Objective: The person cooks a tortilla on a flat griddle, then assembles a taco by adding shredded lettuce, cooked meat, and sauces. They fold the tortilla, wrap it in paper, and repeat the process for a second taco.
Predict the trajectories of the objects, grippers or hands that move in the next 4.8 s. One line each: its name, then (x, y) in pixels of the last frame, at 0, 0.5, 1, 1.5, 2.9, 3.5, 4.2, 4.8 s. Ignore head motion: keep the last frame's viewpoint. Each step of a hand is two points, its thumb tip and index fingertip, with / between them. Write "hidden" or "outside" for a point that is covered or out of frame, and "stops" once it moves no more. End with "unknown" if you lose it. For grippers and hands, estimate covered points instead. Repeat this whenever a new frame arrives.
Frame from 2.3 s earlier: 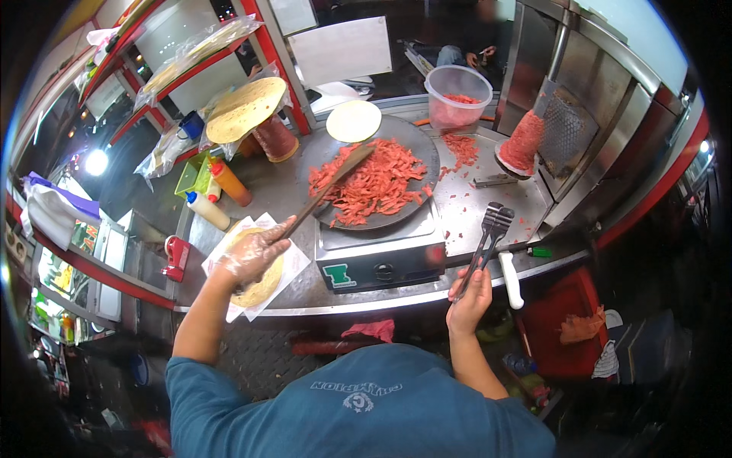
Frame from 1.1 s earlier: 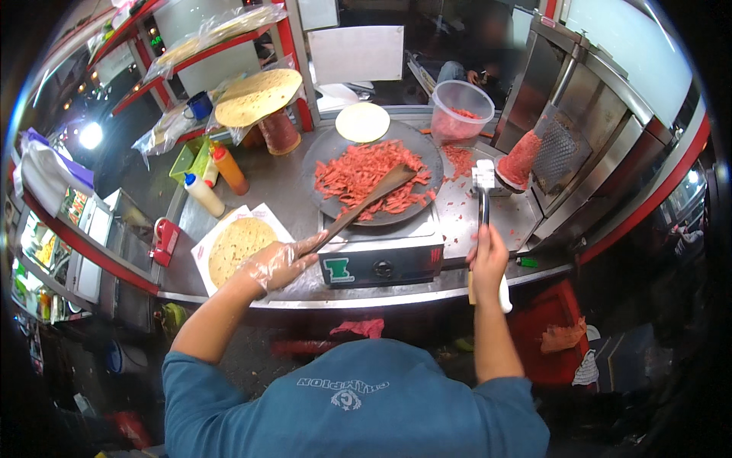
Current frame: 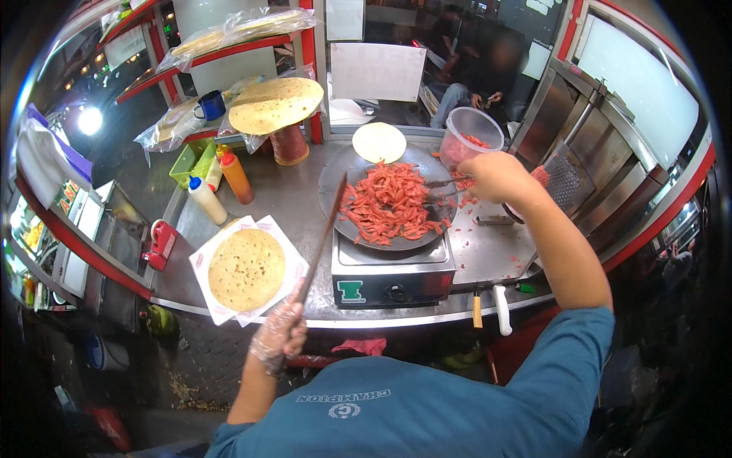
long wooden spatula: (319, 250) (309, 232) (339, 240) (340, 260) (328, 250) (336, 249) (329, 245) (314, 243)
metal tongs: (446, 187) (402, 174) (417, 173) (443, 202) (424, 159) (429, 182) (440, 164) (473, 185)
pile of red meat strips: (389, 203) (393, 207) (395, 209) (397, 208) (400, 191) (406, 200) (398, 204) (398, 204)
left hand: (301, 307)/(301, 288) (296, 253)/(300, 236) (323, 276)/(323, 256) (319, 311)/(319, 292) (300, 294)/(314, 296) (313, 289)/(316, 268) (312, 288)/(312, 267) (299, 283)/(300, 264)
right hand: (472, 189)/(473, 180) (420, 183)/(420, 175) (430, 174)/(437, 179) (457, 218)/(466, 208) (446, 164)/(448, 155) (444, 191)/(456, 197) (449, 181)/(447, 167) (482, 184)/(485, 196)

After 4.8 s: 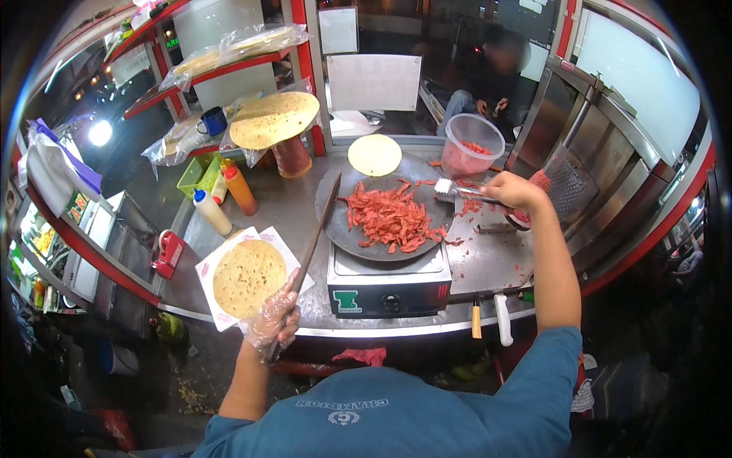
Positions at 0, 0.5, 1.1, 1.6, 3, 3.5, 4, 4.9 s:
long wooden spatula: (309, 254) (296, 252) (318, 247) (343, 253) (311, 252) (415, 244) (343, 267) (282, 258)
metal tongs: (469, 192) (435, 191) (419, 192) (409, 183) (441, 226) (482, 209) (431, 241) (475, 152)
small pale tortilla: (374, 155) (374, 155) (374, 155) (374, 155) (374, 155) (374, 155) (374, 155) (449, 159)
pile of red meat strips: (389, 216) (394, 211) (397, 218) (396, 220) (399, 200) (464, 181) (470, 206) (470, 206)
left hand: (293, 293)/(296, 275) (277, 283)/(286, 269) (299, 282)/(305, 268) (319, 291)/(322, 272) (292, 281)/(299, 264) (407, 270)/(398, 248) (324, 338)/(315, 310) (259, 310)/(269, 288)
right hand: (478, 191)/(482, 203) (448, 204)/(440, 175) (427, 198)/(429, 185) (428, 188)/(436, 184) (459, 230)/(465, 228) (491, 226)/(494, 214) (437, 259)/(442, 243) (493, 160)/(489, 154)

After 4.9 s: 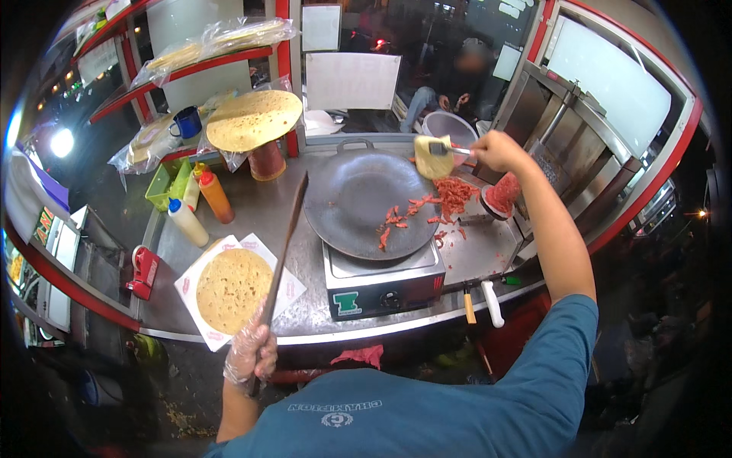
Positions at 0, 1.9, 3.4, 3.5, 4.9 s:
long wooden spatula: (280, 269) (314, 271) (490, 266) (476, 247) (476, 247)
metal tongs: (455, 149) (404, 237) (498, 224) (483, 223) (245, 278)
small pale tortilla: (433, 157) (367, 220) stops
left hand: (261, 327)/(263, 301) (287, 323)/(294, 296) (478, 309)/(473, 289) (444, 353)/(450, 329) (285, 371)/(281, 357)
right hand: (473, 156)/(468, 151) (420, 262)/(425, 243) (507, 250)/(502, 229) (498, 253)/(490, 231) (257, 294)/(245, 283)

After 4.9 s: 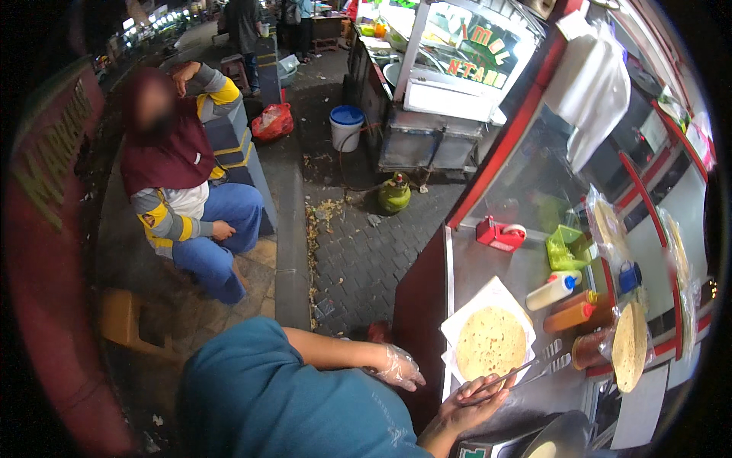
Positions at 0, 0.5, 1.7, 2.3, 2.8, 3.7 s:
metal tongs: (520, 376) (517, 419) (461, 409) (479, 409) (483, 375) (484, 386)
handful of shredded lettuce: hidden hidden (551, 246) (542, 292) (495, 338) (498, 338)
left hand: (413, 389)/(421, 381) (506, 293)/(509, 278) (559, 259)/(559, 253) (555, 290)/(547, 289) (467, 323)/(499, 320) (518, 322)/(516, 327)
right hand: (509, 390)/(513, 371) (502, 427)/(509, 417) (444, 400)/(451, 410) (465, 413)/(469, 411) (467, 388)/(486, 388) (464, 397)/(483, 398)

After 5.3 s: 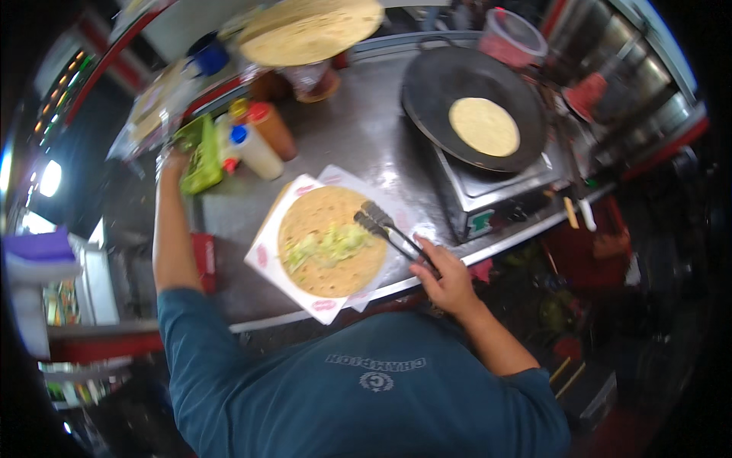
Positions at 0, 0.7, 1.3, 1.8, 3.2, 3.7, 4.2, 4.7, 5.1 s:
metal tongs: (397, 237) (528, 51) (516, 85) (538, 74) (400, 249) (371, 253) (397, 266) (533, 100) (511, 91)
small pale tortilla: (484, 126) (468, 71) (455, 93) stops
portion of red meat strips: hidden hidden (509, 82) (528, 61) (347, 264) (335, 266) (353, 257) (332, 269) (332, 269)
left hand: (177, 152)/(170, 143) (417, 303)/(418, 288) (435, 292)/(431, 282) (300, 303)/(299, 296) (323, 274)/(316, 257) (300, 273)/(292, 271) (347, 265)/(341, 255) (350, 287)/(340, 283) (345, 293)/(338, 295)
right hand: (419, 266)/(421, 236) (545, 77)/(537, 70) (519, 100)/(515, 89) (549, 86)/(546, 88) (426, 262)/(418, 248) (407, 266)/(399, 250) (425, 283)/(422, 257) (538, 112)/(535, 105) (514, 99)/(508, 92)

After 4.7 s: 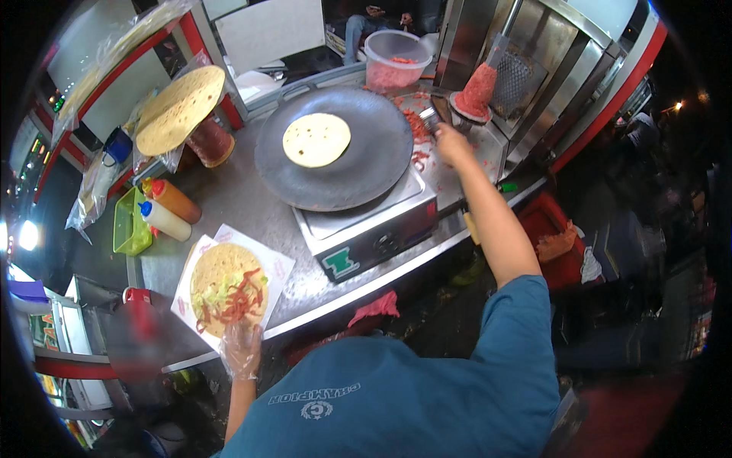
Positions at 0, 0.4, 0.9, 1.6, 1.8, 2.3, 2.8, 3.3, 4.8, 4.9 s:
metal tongs: (433, 123) (411, 118) (391, 79) (273, 294) (290, 290) (281, 285) (395, 157) (351, 61) (290, 290) (291, 279)
small pale tortilla: (317, 140) (317, 140) (317, 140) (317, 140) (317, 140) (317, 140) (317, 140) (317, 96) (280, 136) (280, 136)
portion of red meat strips: hidden (402, 108) (364, 80) (250, 301) (242, 301) (244, 300) (242, 303) (242, 303) (255, 296) (259, 294)
left hand: (254, 328)/(246, 325) (250, 333)/(246, 335) (213, 322)/(182, 312) (228, 316)/(221, 303) (217, 316)/(214, 309) (213, 307)/(211, 305) (200, 263)/(202, 259) (199, 334)/(192, 328) (233, 291)/(235, 280) (242, 287)/(244, 279)
right hand: (439, 133)/(438, 127) (414, 126)/(410, 120) (417, 99)/(409, 87) (293, 309)/(293, 296) (307, 302)/(307, 289) (297, 306)/(294, 285) (403, 179)/(397, 173) (382, 81)/(382, 83) (311, 312)/(307, 297) (316, 302)/(309, 286)

